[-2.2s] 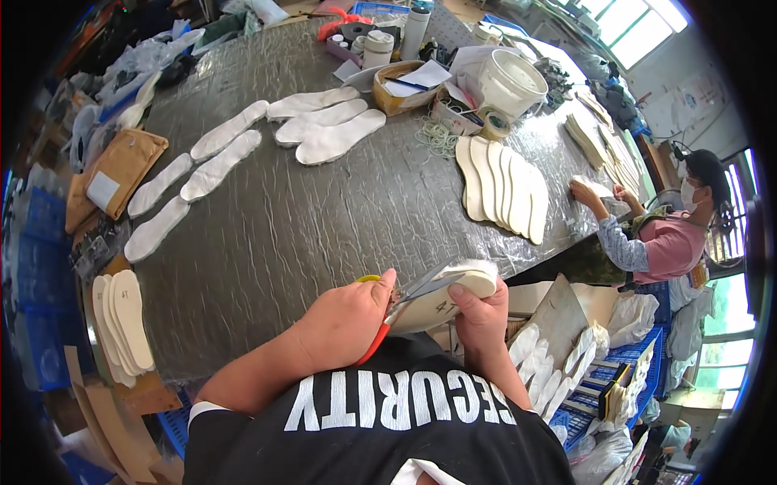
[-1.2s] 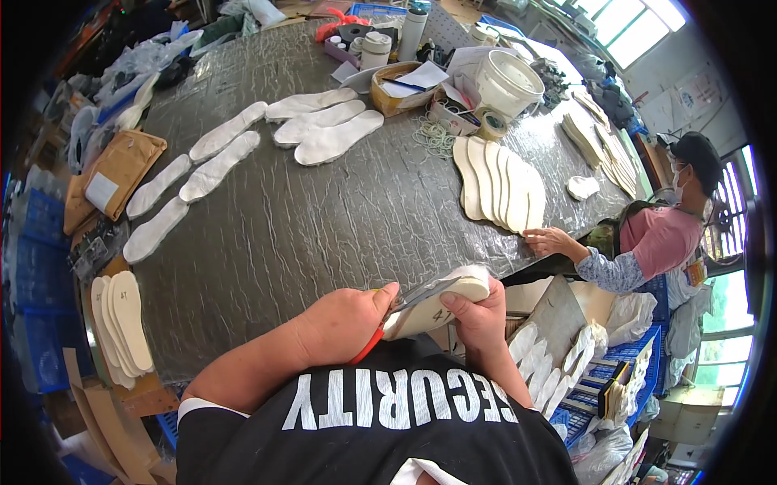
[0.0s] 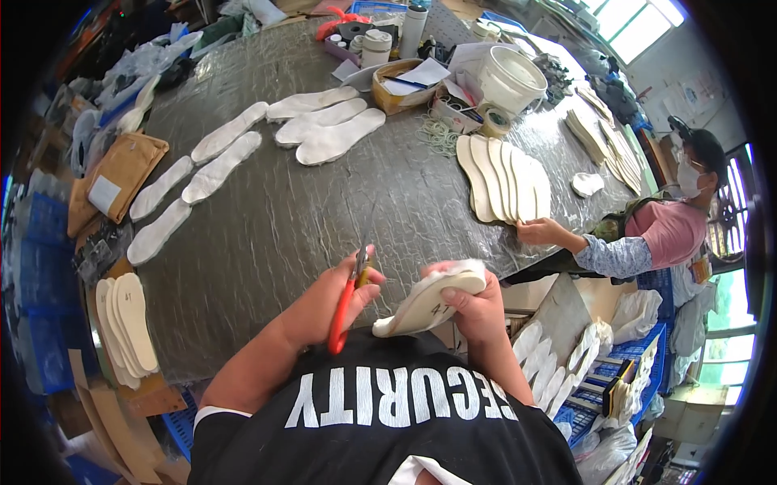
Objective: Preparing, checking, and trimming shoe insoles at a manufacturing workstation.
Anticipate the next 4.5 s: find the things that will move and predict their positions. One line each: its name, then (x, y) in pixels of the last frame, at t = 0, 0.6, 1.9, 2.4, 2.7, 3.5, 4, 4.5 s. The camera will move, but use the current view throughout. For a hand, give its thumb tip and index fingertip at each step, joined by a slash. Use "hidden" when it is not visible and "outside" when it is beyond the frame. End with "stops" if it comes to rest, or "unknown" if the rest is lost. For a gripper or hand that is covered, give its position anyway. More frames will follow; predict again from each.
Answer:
scissors with red and yellow handles: (356, 276) (393, 304) (384, 316) (388, 272) (398, 278) (403, 275) (406, 279) (389, 298)
left hand: (374, 303)/(376, 266) (379, 310)/(389, 263) (392, 315)/(393, 284) (406, 296)/(400, 258) (411, 299)/(409, 264) (421, 296)/(415, 255) (424, 305)/(419, 261) (381, 303)/(398, 261)
right hand: (438, 295)/(435, 276) (443, 298)/(445, 279) (443, 300)/(443, 287) (474, 274)/(471, 242) (447, 281)/(447, 274) (456, 280)/(445, 261) (458, 288)/(461, 280) (457, 287)/(459, 277)

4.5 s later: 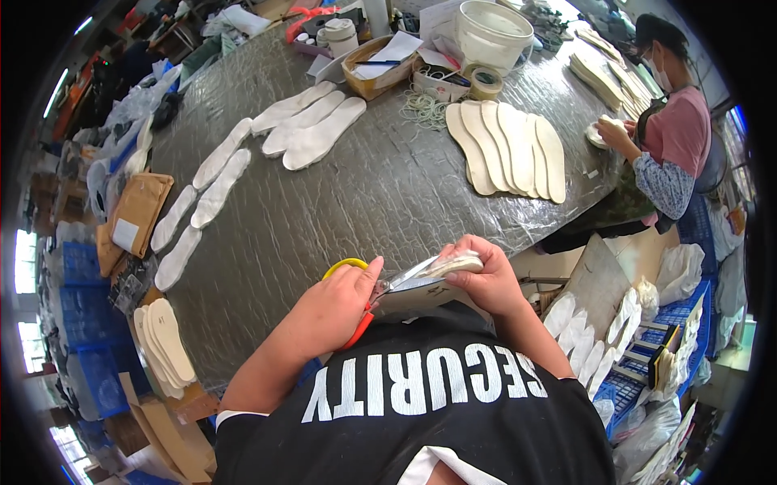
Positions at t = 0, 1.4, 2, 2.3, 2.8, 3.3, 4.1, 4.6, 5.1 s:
scissors with red and yellow handles: (374, 295) (367, 308) (367, 314) (370, 314) (366, 311) (365, 312) (364, 311) (333, 278) (363, 287)
cream insole with fleece lining, marked 41: (422, 292) (420, 304) (423, 302) (425, 303) (422, 303) (421, 304) (416, 308) (416, 298) (414, 294)
left hand: (368, 300)/(377, 256) (363, 309)/(376, 264) (363, 320)/(380, 287) (366, 323)/(381, 296) (365, 319)/(379, 285) (362, 320)/(377, 287) (363, 317)/(378, 282) (363, 296)/(366, 257) (358, 298)/(371, 258)
right hand: (444, 276)/(445, 265) (436, 291)/(436, 274) (433, 301)/(439, 286) (435, 305)/(442, 290) (429, 308)/(433, 295) (429, 306)/(433, 295) (424, 314)/(431, 301) (435, 291)/(439, 278) (432, 281)/(433, 266)

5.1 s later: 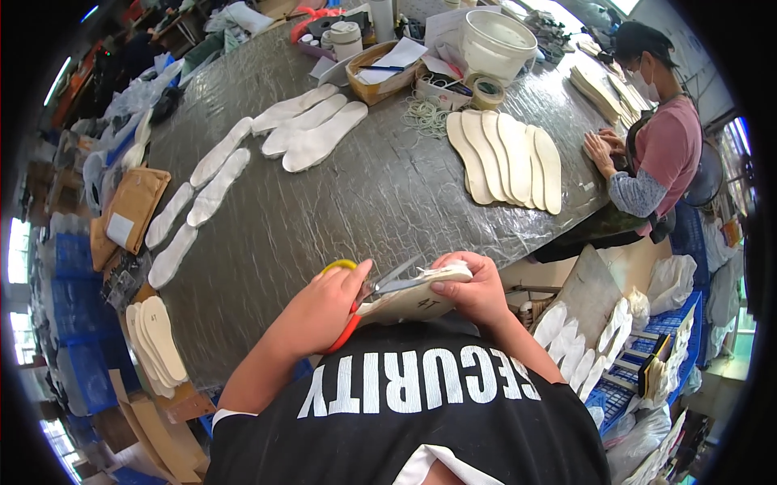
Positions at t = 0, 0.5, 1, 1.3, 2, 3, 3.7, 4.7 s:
scissors with red and yellow handles: (364, 295) (379, 309) (355, 272) (388, 230) (436, 78) stops
cream insole with fleece lining, marked 41: (410, 301) (416, 310) (421, 283) (415, 242) (395, 254) (157, 322) (171, 339) (171, 339)
white fleece insole liner: (217, 187) (217, 187) (217, 187) (217, 187) (217, 187) (217, 187) (244, 214) (394, 216)
white fleece insole liner: (172, 256) (172, 256) (172, 256) (172, 256) (172, 256) (172, 256) (206, 255) (250, 273)
left hand: (355, 304)/(369, 264) (362, 319)/(377, 283) (372, 280)/(371, 256) (395, 247)/(376, 225) (434, 74)/(423, 68) (157, 351)/(151, 347) (276, 239)/(275, 240) (229, 238)/(229, 236)
right hand: (430, 289)/(431, 274) (424, 306)/(425, 289) (451, 260)/(452, 245) (459, 242)/(476, 220) (481, 282)/(480, 279) (375, 259)/(378, 258) (350, 302)/(354, 279) (492, 222)/(498, 209)

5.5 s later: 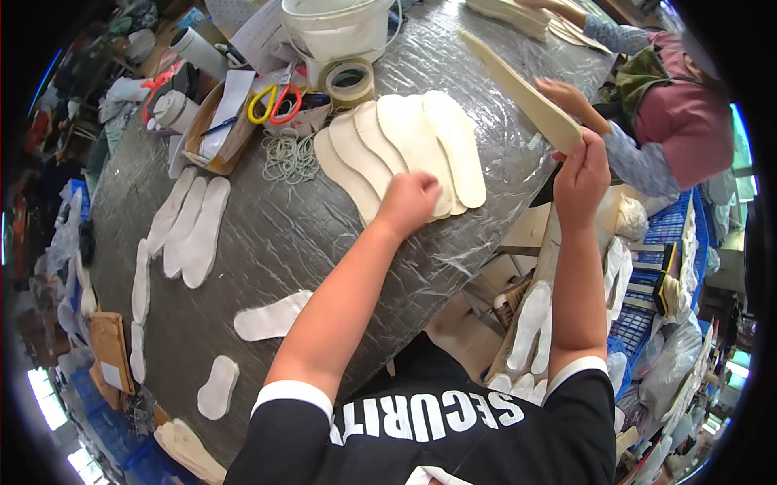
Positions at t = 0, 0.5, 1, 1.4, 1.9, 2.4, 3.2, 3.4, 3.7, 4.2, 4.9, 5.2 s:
white fleece insole liner: (279, 316) (279, 316) (318, 345) (361, 324) (361, 324) (361, 324) (361, 324) (361, 324) (361, 324) (361, 324) (307, 346) (286, 354)
cream insole marked 41: (524, 95) (235, 281) (223, 335) (312, 355) (319, 345) (320, 345) (323, 343) (324, 343) (325, 349) (324, 357) (324, 349) (318, 351)
left hand: (437, 189)/(435, 182) (206, 290)/(255, 253) (222, 373)/(235, 333) (323, 395)/(293, 363) (327, 383)/(300, 355) (328, 383)/(300, 354) (328, 379)/(305, 353) (329, 379)/(306, 351) (334, 387)/(308, 351) (299, 372)/(292, 370) (301, 361)/(297, 360) (288, 378)/(281, 363)
right hand: (571, 142)/(567, 138) (346, 361)/(340, 346) (330, 373)/(326, 366) (373, 343)/(374, 325) (369, 336)/(360, 322) (368, 337)/(359, 321) (372, 334)/(358, 317) (367, 344)/(368, 313) (355, 369)/(325, 326) (365, 373)/(337, 327) (345, 373)/(333, 317) (336, 361)/(314, 322)

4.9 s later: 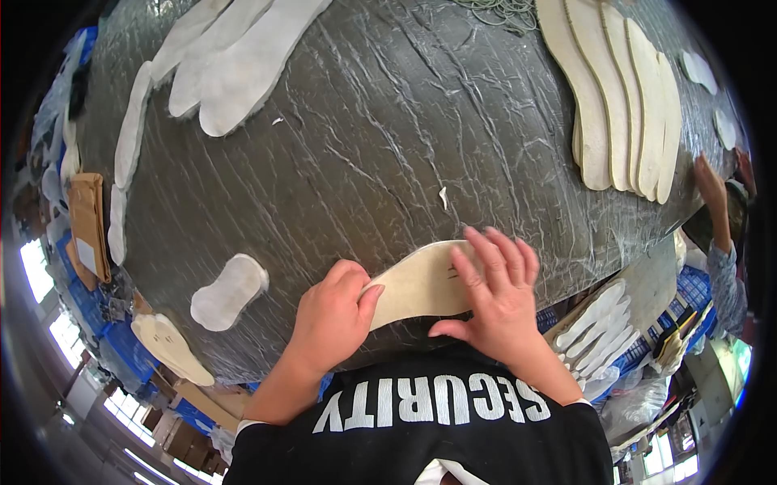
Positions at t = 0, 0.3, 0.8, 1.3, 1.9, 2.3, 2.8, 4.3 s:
white fleece insole liner: (401, 279) (360, 281) (356, 293) (351, 289) (346, 294) (343, 299) hidden hidden
cream insole marked 41: (419, 286) (416, 284) (438, 286) (412, 295) (416, 294) (421, 295) (411, 275) (396, 284)
left hand: (376, 292)/(366, 287) (346, 311)/(341, 287) (323, 291)/(331, 286) (344, 297)/(349, 297) (350, 307)/(355, 307) (351, 315)/(355, 315) (347, 304)/(331, 295) (370, 328)/(351, 289)
right hand: (439, 327)/(456, 248) (427, 304)/(424, 245) (377, 322)/(373, 311) (383, 302)/(382, 291) (390, 291)/(389, 281) (389, 291)/(387, 282) (422, 289)/(413, 256) (415, 323)/(393, 272)

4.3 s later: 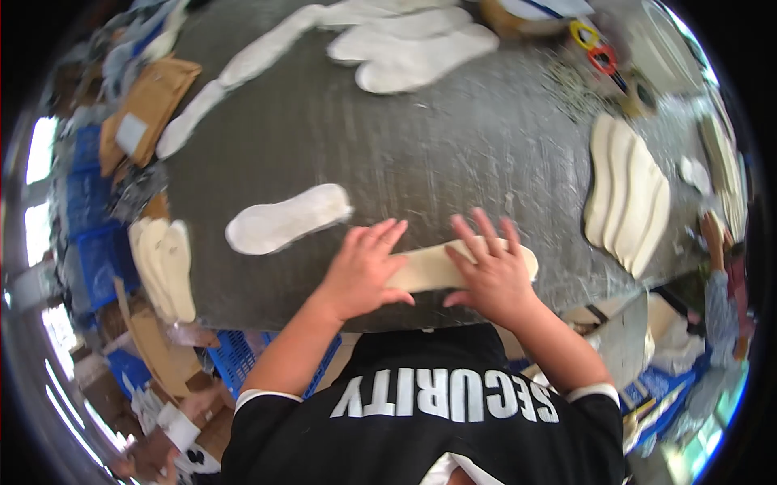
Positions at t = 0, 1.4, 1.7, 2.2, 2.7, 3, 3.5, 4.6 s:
white fleece insole liner: (289, 219) (419, 260) (443, 253) (432, 248) stops
cream insole marked 41: (439, 267) (187, 264) stops
cream insole marked 41: hidden hidden hidden (652, 183) (587, 194) (438, 204) (444, 252) (442, 251)
left hand: (410, 295)/(409, 254) (445, 211)/(458, 194) (491, 210)/(503, 203) (594, 243)/(595, 232) (596, 190)/(595, 183) (435, 269)/(434, 227) (411, 290)/(418, 253) (416, 289)/(424, 249)
right hand: (449, 300)/(449, 250) (380, 331)/(389, 292) (515, 284)/(522, 280) (683, 229)/(683, 224) (553, 298)/(563, 284) (505, 287)/(513, 262) (502, 272)/(498, 243) (503, 269)/(495, 240)

